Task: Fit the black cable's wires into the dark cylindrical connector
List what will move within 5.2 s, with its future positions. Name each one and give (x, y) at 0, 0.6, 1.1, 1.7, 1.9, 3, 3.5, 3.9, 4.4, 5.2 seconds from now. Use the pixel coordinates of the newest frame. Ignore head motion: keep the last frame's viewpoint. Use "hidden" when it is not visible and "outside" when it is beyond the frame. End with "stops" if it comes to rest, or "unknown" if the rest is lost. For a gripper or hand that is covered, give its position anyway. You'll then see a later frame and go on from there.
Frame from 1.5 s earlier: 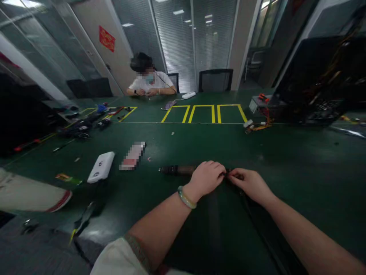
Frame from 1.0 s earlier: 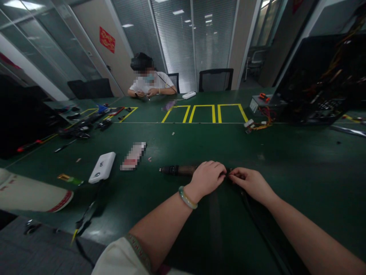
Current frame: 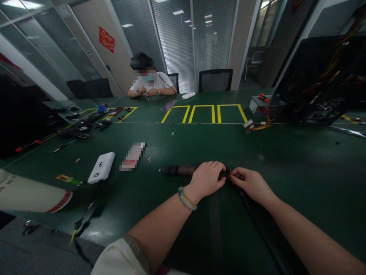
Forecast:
black cable: (247, 206) (247, 207) (247, 207) (247, 207) (247, 207) (246, 203) (246, 200) stops

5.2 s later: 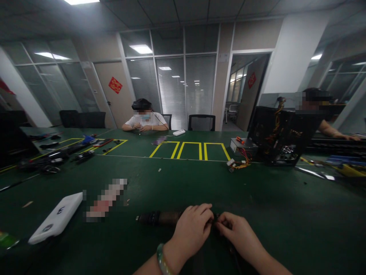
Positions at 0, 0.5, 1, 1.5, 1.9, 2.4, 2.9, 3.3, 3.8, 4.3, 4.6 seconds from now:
black cable: (236, 258) (236, 258) (235, 259) (237, 261) (237, 261) (237, 262) (237, 260) (240, 267) (242, 271) stops

